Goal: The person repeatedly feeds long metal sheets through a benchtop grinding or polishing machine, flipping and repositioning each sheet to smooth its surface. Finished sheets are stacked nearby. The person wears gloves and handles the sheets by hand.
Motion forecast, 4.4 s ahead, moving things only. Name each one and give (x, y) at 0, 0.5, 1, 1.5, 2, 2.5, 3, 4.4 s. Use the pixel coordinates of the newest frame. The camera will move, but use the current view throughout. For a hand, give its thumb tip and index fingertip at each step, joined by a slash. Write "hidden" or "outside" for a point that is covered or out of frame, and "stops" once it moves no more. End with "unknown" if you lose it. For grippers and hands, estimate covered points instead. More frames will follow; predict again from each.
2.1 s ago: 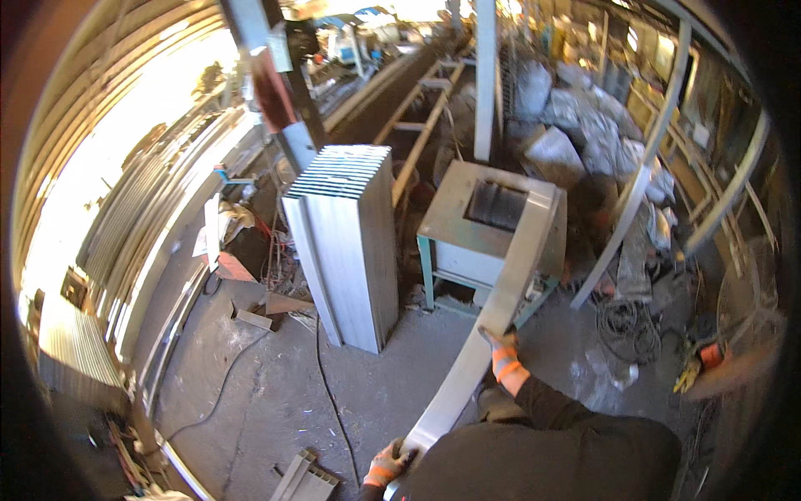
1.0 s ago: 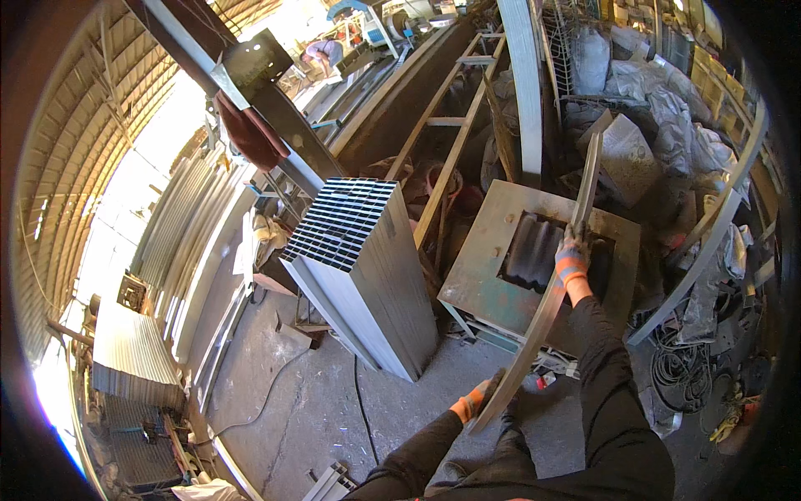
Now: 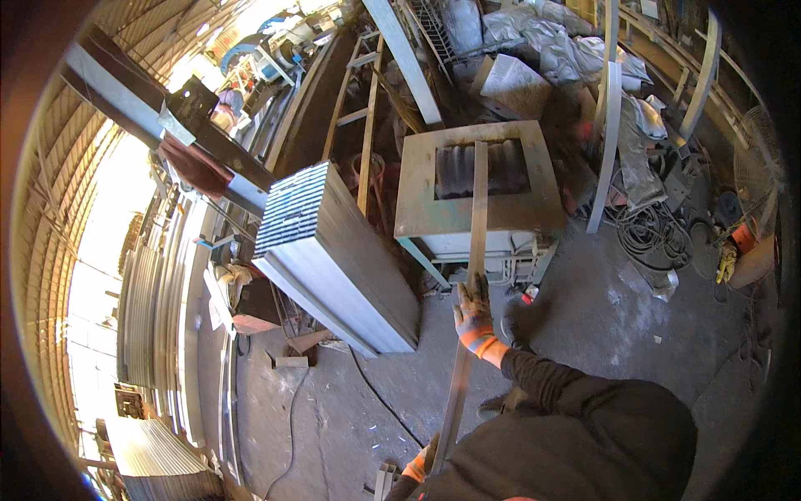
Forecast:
long rectangular aluminium profile: (471, 301) (475, 188) (487, 179) (492, 256) (487, 310) (484, 201) (487, 185) (488, 203)
left hand: (434, 436)/(450, 443) (474, 257)/(465, 261) (488, 248)/(480, 261) (483, 369)/(479, 371) (472, 444)/(465, 443) (500, 300)/(477, 288) (497, 280)/(478, 250) (489, 315)/(476, 315)
right hand: (457, 307)/(462, 281) (462, 152)/(468, 150) (471, 152)/(475, 138) (471, 241)/(479, 216) (464, 326)/(476, 296) (473, 164)/(477, 142) (481, 151)/(482, 130) (474, 173)/(478, 155)

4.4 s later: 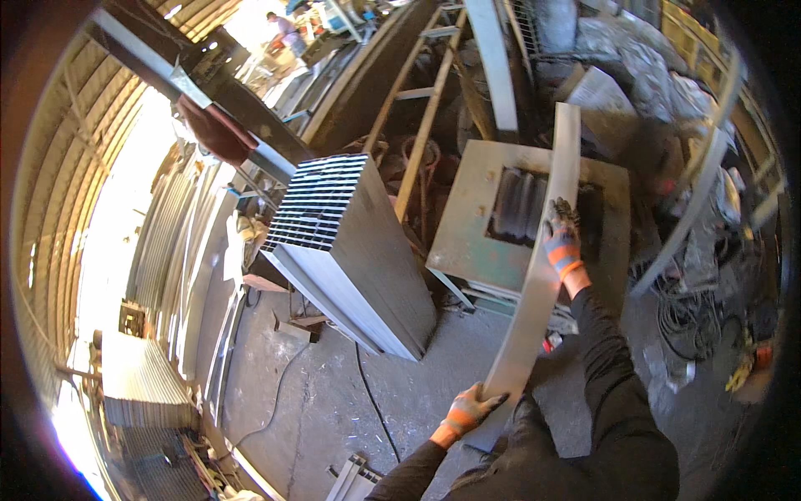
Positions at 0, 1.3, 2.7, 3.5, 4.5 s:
long rectangular aluminium profile: (547, 269) (485, 406) (186, 446) (532, 287) (496, 379)
left hand: (500, 399)/(488, 388) (426, 500)/(420, 491) (342, 500)/(293, 488) (479, 400)/(486, 387) (450, 461)/(443, 457)
right hand: (542, 222)/(553, 200) (472, 382)/(491, 359) (252, 492)/(242, 464) (523, 217)/(540, 198) (505, 309)/(514, 301)

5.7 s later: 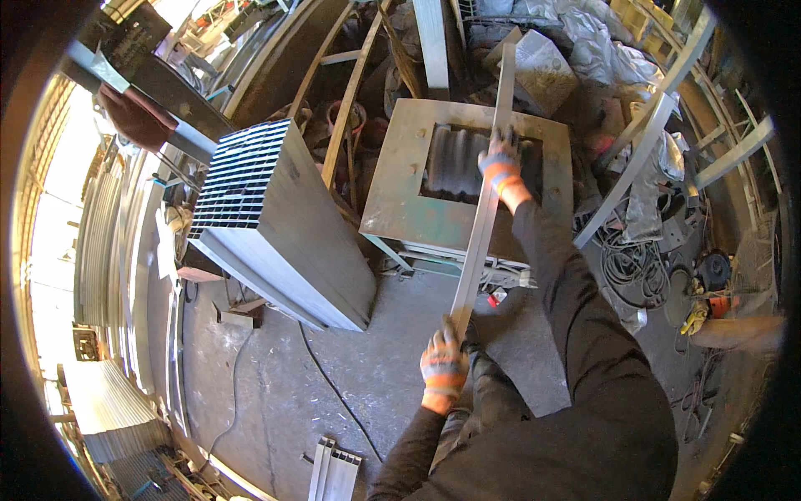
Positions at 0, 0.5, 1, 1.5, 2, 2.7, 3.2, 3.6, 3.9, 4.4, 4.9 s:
long rectangular aluminium profile: (488, 207) (480, 233) (437, 356) (463, 305) (484, 213) (460, 343) (460, 345) (481, 223) (480, 237) (443, 356) (462, 359)
left hand: (465, 347)/(443, 315) (452, 374)/(431, 344) (404, 486)/(382, 466) (430, 426)/(413, 421) (462, 322)/(447, 323) (424, 454)/(413, 447) (421, 482)/(404, 467) (460, 369)/(439, 356) (457, 382)/(438, 368) (408, 486)/(392, 471) (426, 469)/(409, 464)
right hand: (484, 152)/(498, 125) (478, 177)/(493, 150) (425, 345)/(445, 317) (465, 236)/(471, 209) (469, 140)/(481, 124) (448, 293)/(457, 269) (443, 327)/(451, 294) (482, 145)/(489, 120) (482, 162)/(491, 134) (445, 316)/(455, 287) (461, 270)/(482, 248)

